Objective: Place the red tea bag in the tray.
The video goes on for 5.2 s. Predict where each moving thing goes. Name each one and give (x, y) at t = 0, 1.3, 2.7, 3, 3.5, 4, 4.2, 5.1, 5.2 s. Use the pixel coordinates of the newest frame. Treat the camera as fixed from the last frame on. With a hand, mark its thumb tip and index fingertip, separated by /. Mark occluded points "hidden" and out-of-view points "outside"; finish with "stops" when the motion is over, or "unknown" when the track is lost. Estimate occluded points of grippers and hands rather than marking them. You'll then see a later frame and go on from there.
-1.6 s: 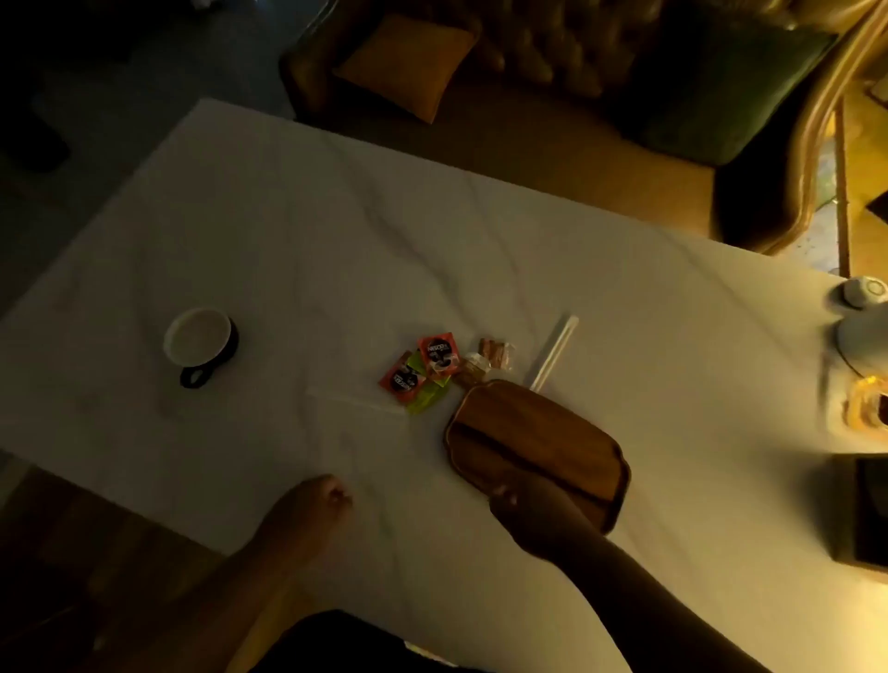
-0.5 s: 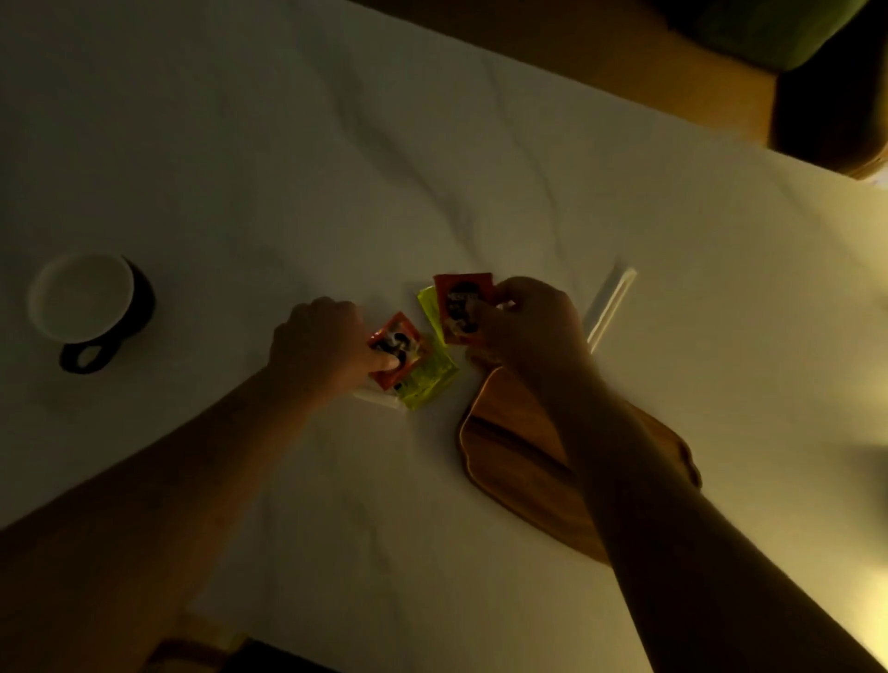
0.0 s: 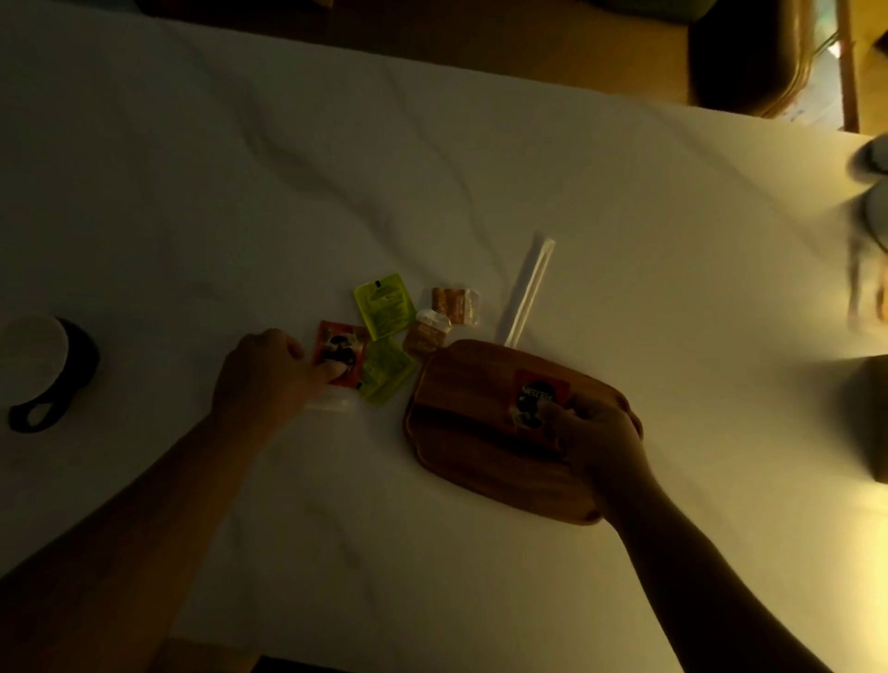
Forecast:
red Nescafe sachet: (538, 402) (531, 408) (519, 390) (519, 392) (522, 387) (528, 385) (530, 387) (523, 385) (519, 381)
red Nescafe sachet: (340, 354) (478, 398) (465, 378) (471, 379) (475, 372) stops
left hand: (340, 365)/(297, 359) (473, 416)/(467, 370) (457, 444)/(460, 395) (463, 441)/(473, 388) (475, 431)/(479, 381) (477, 430)/(480, 380) (477, 431)/(479, 381) (477, 424)/(478, 380) (474, 416)/(473, 376)
right hand: (540, 399)/(543, 398) (542, 423)/(563, 400) (502, 461)/(505, 396) (496, 473)/(506, 399) (496, 462)/(506, 392) (502, 454)/(512, 391) (506, 453)/(514, 394) (494, 428)/(507, 390) (496, 421)/(510, 388)

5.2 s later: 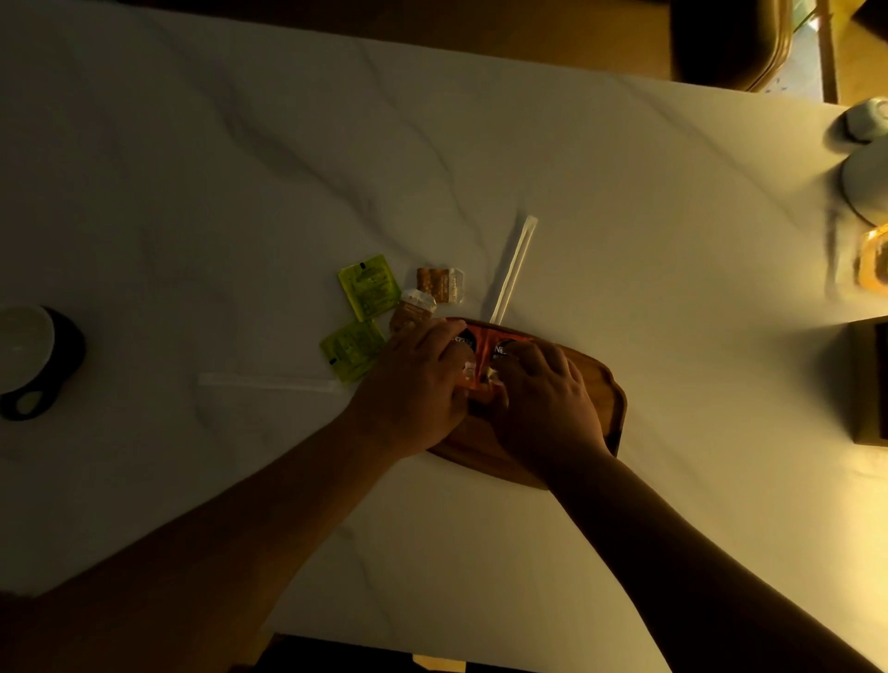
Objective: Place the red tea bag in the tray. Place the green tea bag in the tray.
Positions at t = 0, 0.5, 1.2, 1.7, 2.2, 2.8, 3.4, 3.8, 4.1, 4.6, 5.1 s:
green Lipton tea bag: (369, 287) (369, 287) (349, 276) (520, 375) (551, 440) (504, 440) (496, 433) (482, 430) (473, 428) (469, 428) (473, 438)
green Lipton tea bag: (351, 351) (363, 335) (308, 342) (394, 390) (461, 413) (434, 423) (441, 416) (428, 412) (426, 411) (425, 405) (426, 414)
left hand: (460, 390)/(459, 351) (377, 357)/(330, 318) (296, 348)/(305, 336) (391, 386)/(419, 373) (464, 402)/(474, 387) (442, 419)/(420, 378) (451, 476)/(452, 430) (437, 472)/(438, 425) (433, 473)/(433, 426) (440, 471)/(434, 426) (451, 407)/(461, 365)
right hand: (482, 393)/(496, 363) (396, 308)/(414, 278) (354, 288)/(357, 280) (529, 385)/(516, 396) (556, 397)/(544, 422) (511, 429)/(524, 423) (500, 485)/(496, 435) (479, 482)/(478, 429) (471, 484)/(469, 431) (468, 474)/(466, 428) (492, 423)/(494, 365)

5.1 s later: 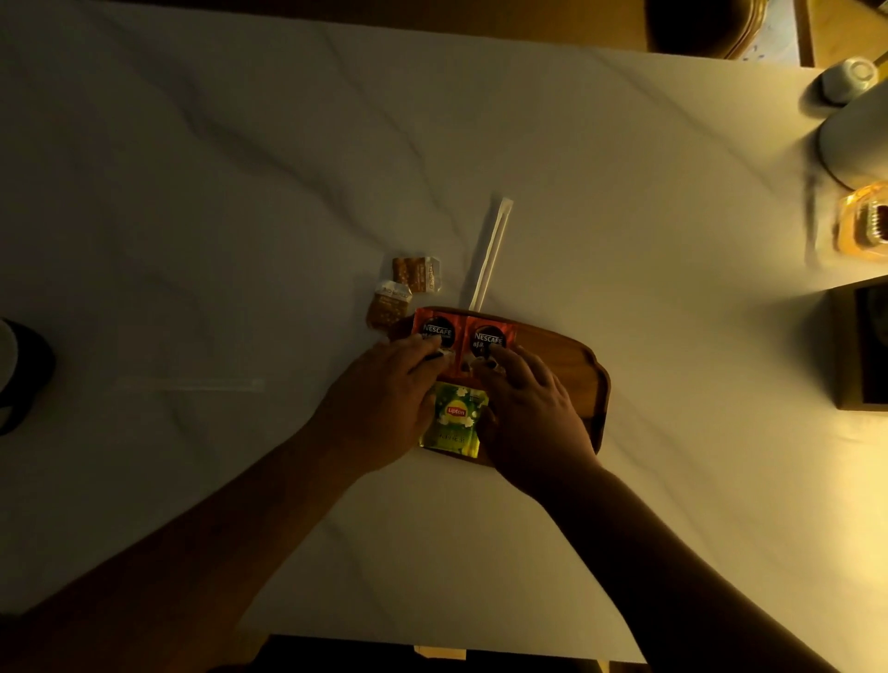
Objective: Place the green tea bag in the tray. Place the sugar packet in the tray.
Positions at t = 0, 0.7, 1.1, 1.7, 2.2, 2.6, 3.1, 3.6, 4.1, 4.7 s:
red Nescafe sachet: (487, 346) (470, 352) stops
red Nescafe sachet: (437, 337) (422, 339) (421, 339) (415, 346) stops
clear brown sugar packet: (416, 275) (416, 275) (416, 275) (410, 272) (441, 239) (533, 363) (524, 360) (517, 369) stops
clear brown sugar packet: (388, 304) (388, 304) (388, 304) (388, 291) (372, 264) (440, 368) (470, 400) (479, 404) (512, 434) (502, 433)
left hand: (432, 397)/(440, 354) (414, 404)/(420, 357) (413, 405)/(418, 360) (403, 288)/(363, 296) (377, 267)/(355, 271) (441, 364)/(434, 356) (468, 394)/(459, 381) (478, 394)/(468, 383) (478, 422)/(460, 413) (459, 467)/(459, 438)
right hand: (474, 411)/(474, 353) (457, 417)/(459, 363) (457, 416)/(460, 366) (416, 261)/(453, 262) (448, 230)/(462, 234) (524, 339)/(528, 342) (512, 415)/(510, 369) (517, 404)/(516, 372) (525, 417)/(529, 420) (513, 474)/(507, 440)

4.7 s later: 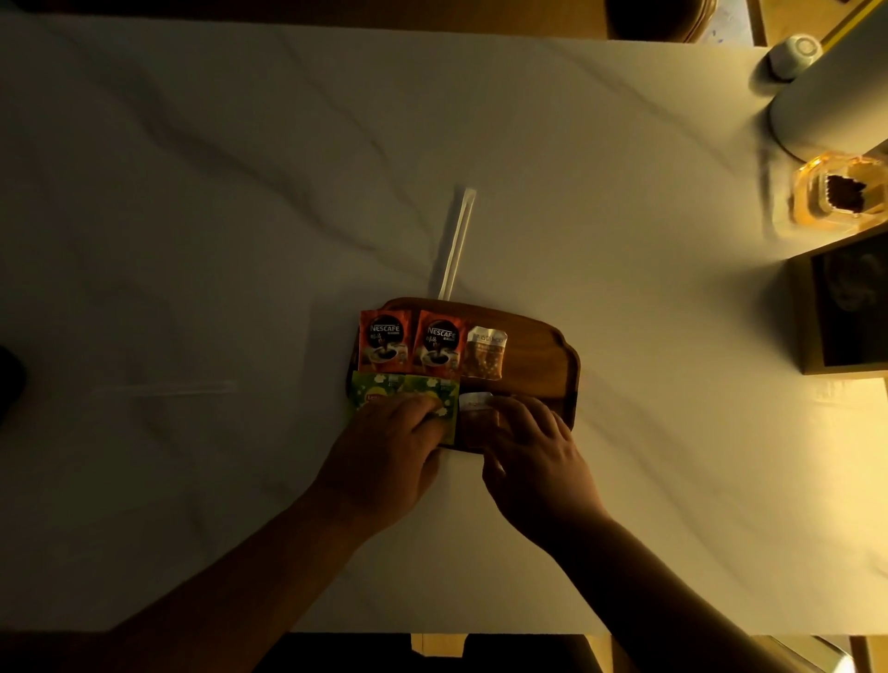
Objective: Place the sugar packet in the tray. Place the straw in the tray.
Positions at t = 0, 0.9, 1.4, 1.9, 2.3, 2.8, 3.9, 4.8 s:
wrapped white straw: (458, 243) (458, 243) (458, 243) (458, 243) (458, 243) (458, 243) (507, 303) (552, 380)
wrapped white straw: (168, 389) (168, 389) (168, 389) (168, 389) (168, 389) (168, 389) (261, 402) (525, 394)
left hand: (434, 454)/(434, 425) (382, 451)/(381, 415) (384, 454)/(383, 413) (387, 399)/(385, 359) (385, 390)/(386, 347) (318, 375)/(319, 355) (280, 369)/(262, 354) (547, 359)/(548, 369)
right hand: (489, 457)/(481, 425) (431, 456)/(423, 412) (429, 453)/(423, 413) (425, 406)/(426, 353) (429, 396)/(425, 350) (439, 328)/(446, 309) (509, 311)/(514, 300) (546, 400)/(546, 402)

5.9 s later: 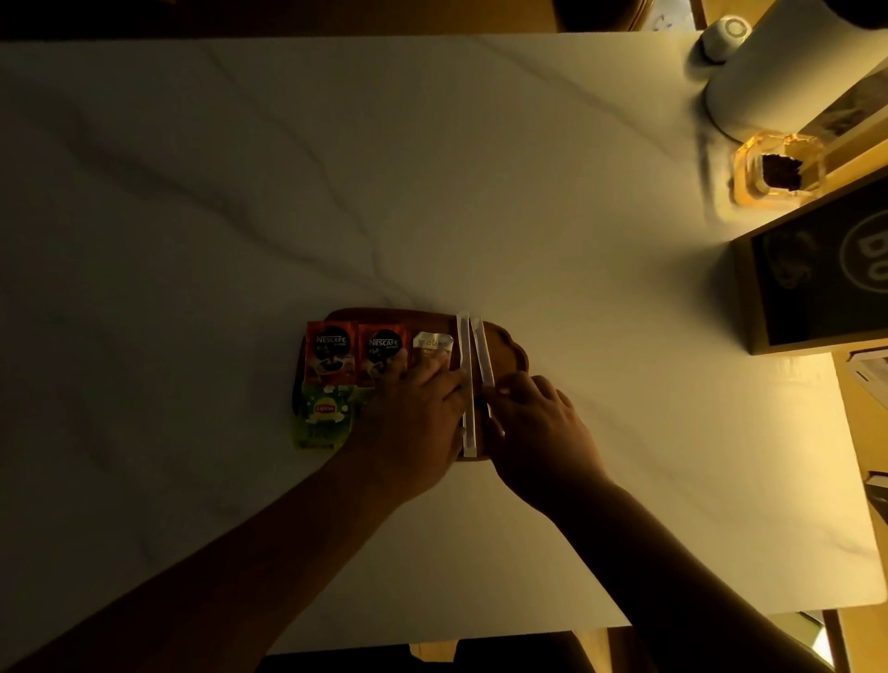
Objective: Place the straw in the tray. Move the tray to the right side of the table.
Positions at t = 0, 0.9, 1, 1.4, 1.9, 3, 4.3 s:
wrapped white straw: (486, 377) (474, 387) (474, 386) (473, 387) (688, 377) stops
wrapped white straw: (466, 384) (461, 386) (461, 386) (460, 387) (687, 367) stops
wooden tray: (412, 384) (412, 384) (412, 384) (412, 384) (414, 385) (648, 339) (677, 322)
left hand: (466, 425)/(469, 381) (459, 414)/(468, 381) (457, 414)/(468, 382) (458, 417)/(461, 382) (293, 358)/(297, 364) (633, 225)/(608, 252) (379, 401)/(366, 348)
right hand: (486, 433)/(480, 393) (487, 447)/(470, 401) (487, 450)/(469, 402) (483, 431)/(472, 392) (528, 390)/(526, 373) (708, 435)/(699, 425) (471, 469)/(462, 417)

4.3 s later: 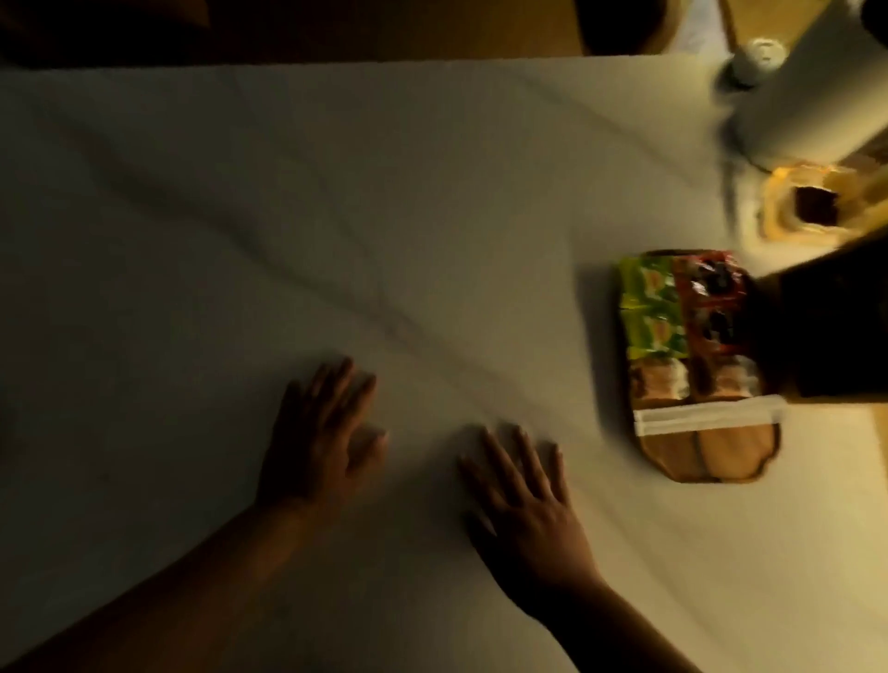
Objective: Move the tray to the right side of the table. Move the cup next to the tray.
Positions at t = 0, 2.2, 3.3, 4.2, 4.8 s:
dark cup with white inside: hidden (108, 352) (803, 569) (751, 542) (761, 538)
left hand: (379, 433)/(370, 377) (157, 454)/(125, 413) (569, 423)/(564, 349) (568, 421)/(567, 347) (562, 422)/(559, 349)
right hand: (468, 514)/(463, 456) (140, 404)/(126, 424) (730, 590)/(703, 569) (686, 537)/(669, 519) (689, 536)/(680, 527)

